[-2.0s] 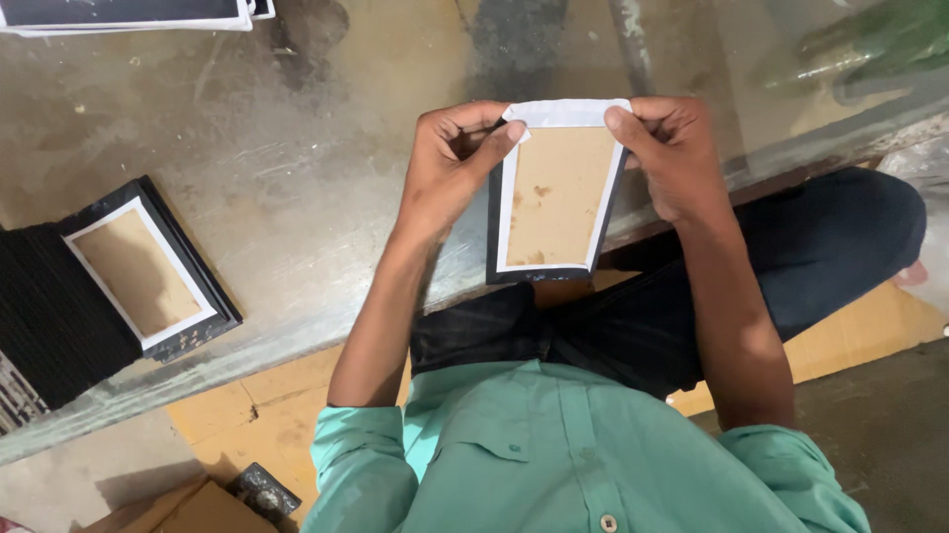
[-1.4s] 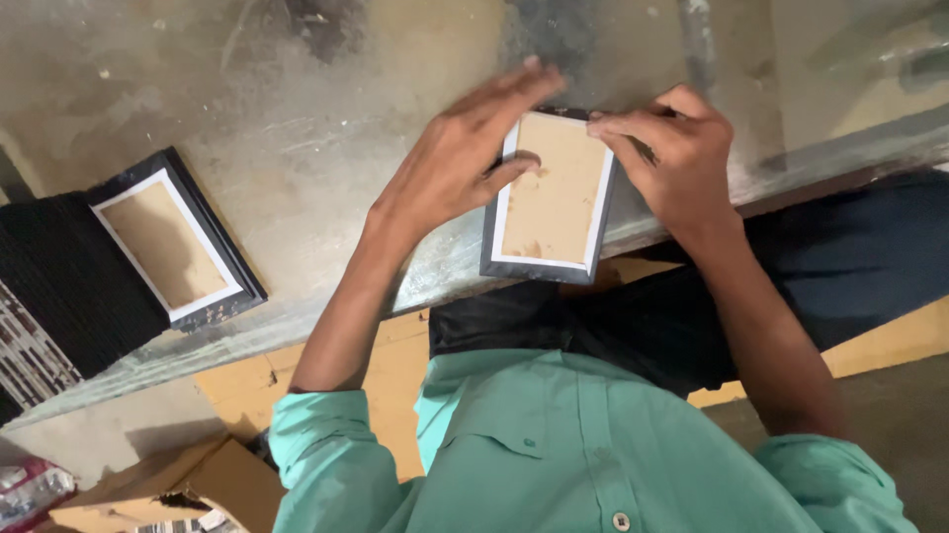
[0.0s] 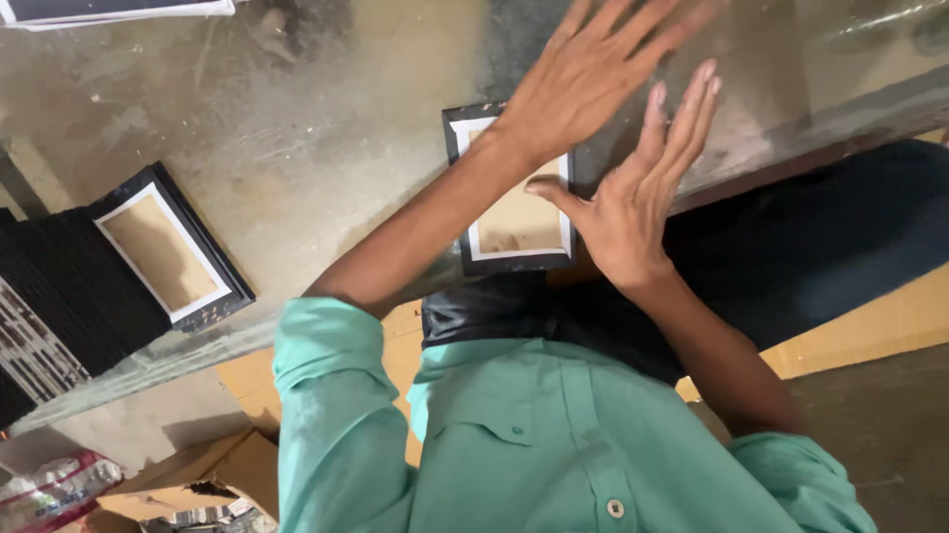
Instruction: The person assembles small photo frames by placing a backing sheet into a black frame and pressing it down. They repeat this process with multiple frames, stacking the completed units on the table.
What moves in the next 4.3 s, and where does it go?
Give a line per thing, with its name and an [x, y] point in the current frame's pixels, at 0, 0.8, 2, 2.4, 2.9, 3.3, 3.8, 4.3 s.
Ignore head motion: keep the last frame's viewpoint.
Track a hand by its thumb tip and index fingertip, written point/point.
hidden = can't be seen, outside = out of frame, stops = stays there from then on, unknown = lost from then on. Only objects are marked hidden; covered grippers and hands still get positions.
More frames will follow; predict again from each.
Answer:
clock-print paper-covered board: [513, 190] [239, 251] [183, 252] stops
clock-print paper-covered board: [111, 7] hidden outside outside [411, 199] [419, 250] [229, 269] [223, 311]
clock-print paper-covered board: hidden hidden hidden outside [373, 273] [348, 308] [537, 145] outside
left hand: [620, 54]/[681, 1] [238, 309]/[228, 246] outside [133, 84]/[119, 84] [373, 177]/[385, 182] [435, 232]/[454, 214] [94, 336]/[124, 316] [89, 424]/[90, 351]
right hand: [531, 189]/[661, 99] [557, 215]/[657, 141] [561, 195]/[600, 134] [544, 202]/[600, 99] [505, 209]/[569, 98] [473, 248]/[520, 201] [821, 15]/[786, 21] outside

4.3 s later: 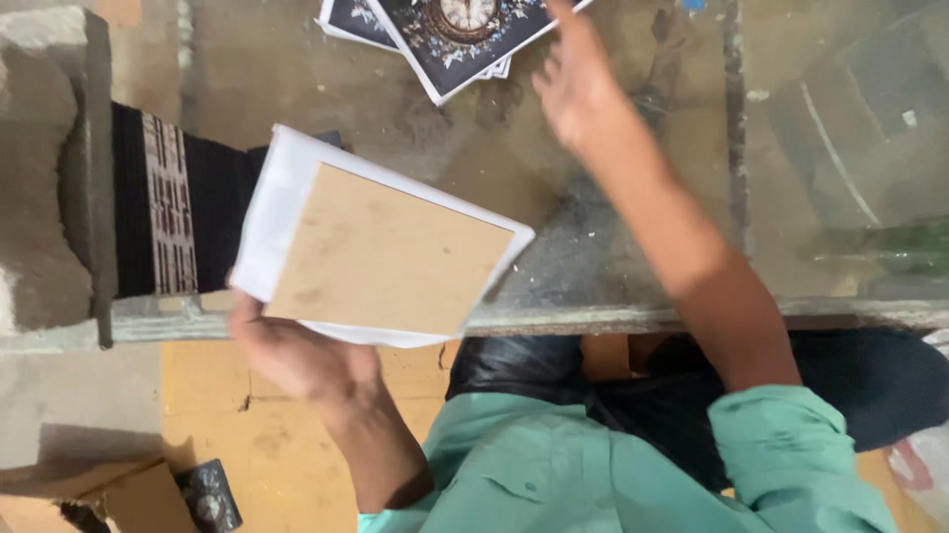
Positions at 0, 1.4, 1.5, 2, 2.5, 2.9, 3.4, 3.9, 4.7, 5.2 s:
clock-print paper-covered board: [385, 249] [585, 232] [578, 234] [605, 211] [602, 238] [592, 244] [595, 239] [591, 254] [583, 267] [592, 263]
clock-print paper-covered board: [472, 27] [472, 93] stops
left hand: [236, 291]/[268, 233] [488, 218]/[510, 187] [473, 221]/[478, 181] [540, 258]/[560, 239] [544, 215]/[595, 183] [545, 242]/[567, 220] [581, 181]/[558, 166] [570, 182]/[588, 194] [567, 161]/[582, 201] [587, 208]/[595, 197]
right hand: outside [632, 253]/[693, 187] [650, 257]/[708, 205] [607, 274]/[601, 249] [630, 224]/[632, 188] [586, 270]/[607, 211] [560, 291]/[640, 190] [670, 189]/[638, 198] [634, 208]/[629, 203] [641, 204]/[634, 198]

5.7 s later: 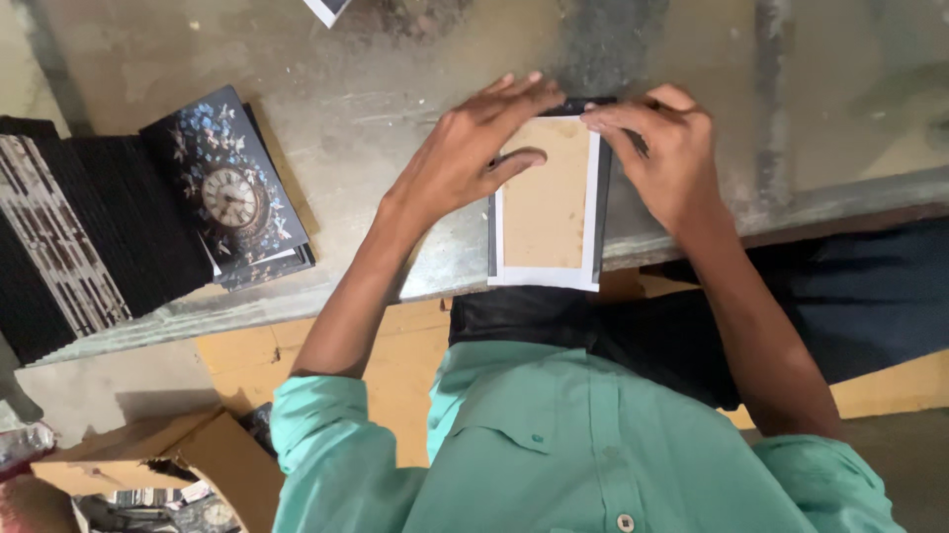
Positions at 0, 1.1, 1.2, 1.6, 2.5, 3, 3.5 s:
clock-print paper-covered board: [546, 192] [542, 197] [538, 204] [532, 207] [625, 163] [621, 182] [606, 182]
right hand: [595, 123]/[592, 110] [541, 185]/[660, 77] [539, 185]/[672, 75] [536, 252]/[628, 112] [712, 148]/[680, 107] [728, 86]/[668, 128] [681, 116]/[651, 130]

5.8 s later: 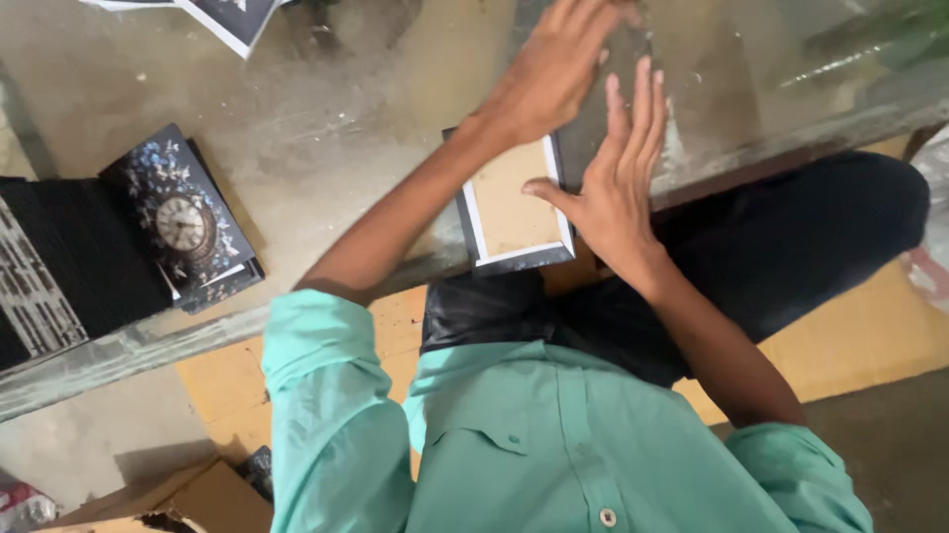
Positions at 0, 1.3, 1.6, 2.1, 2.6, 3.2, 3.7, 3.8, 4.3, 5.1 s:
clock-print paper-covered board: [512, 195] [516, 155] [511, 141] [503, 139] [368, 122] [195, 206] stops
clock-print paper-covered board: [237, 18] [237, 18] [237, 18] hidden hidden outside [433, 142] [470, 231] [466, 151] [487, 133]
right hand: [520, 188]/[618, 74] [517, 204]/[570, 92] [515, 209]/[569, 105] [515, 205]/[575, 105] [514, 206]/[583, 104] [567, 185]/[621, 112] [634, 106]/outside [590, 119]/[552, 55] [517, 93]/[500, 58] [502, 156]/[547, 39]

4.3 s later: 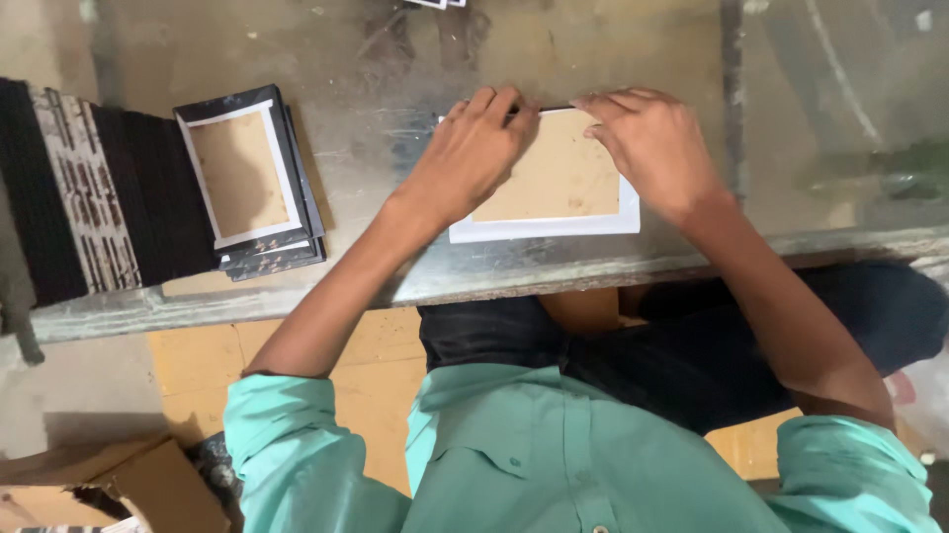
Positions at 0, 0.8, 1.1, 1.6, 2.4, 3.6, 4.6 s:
clock-print paper-covered board: [549, 170] [556, 171] [554, 172] [559, 167] [554, 162] [586, 172] [609, 183]
left hand: [501, 149]/[521, 116] [512, 154]/[521, 127] [569, 204]/[536, 114] [507, 140]/[488, 79] [537, 111]/[501, 137] [643, 264]/[598, 144] [614, 251]/[589, 120]
right hand: [586, 135]/[578, 102] [556, 188]/[618, 97] [558, 190]/[629, 103] [551, 193]/[653, 99] [553, 197]/[689, 111] [618, 200]/[605, 168] [635, 203]/[621, 167]

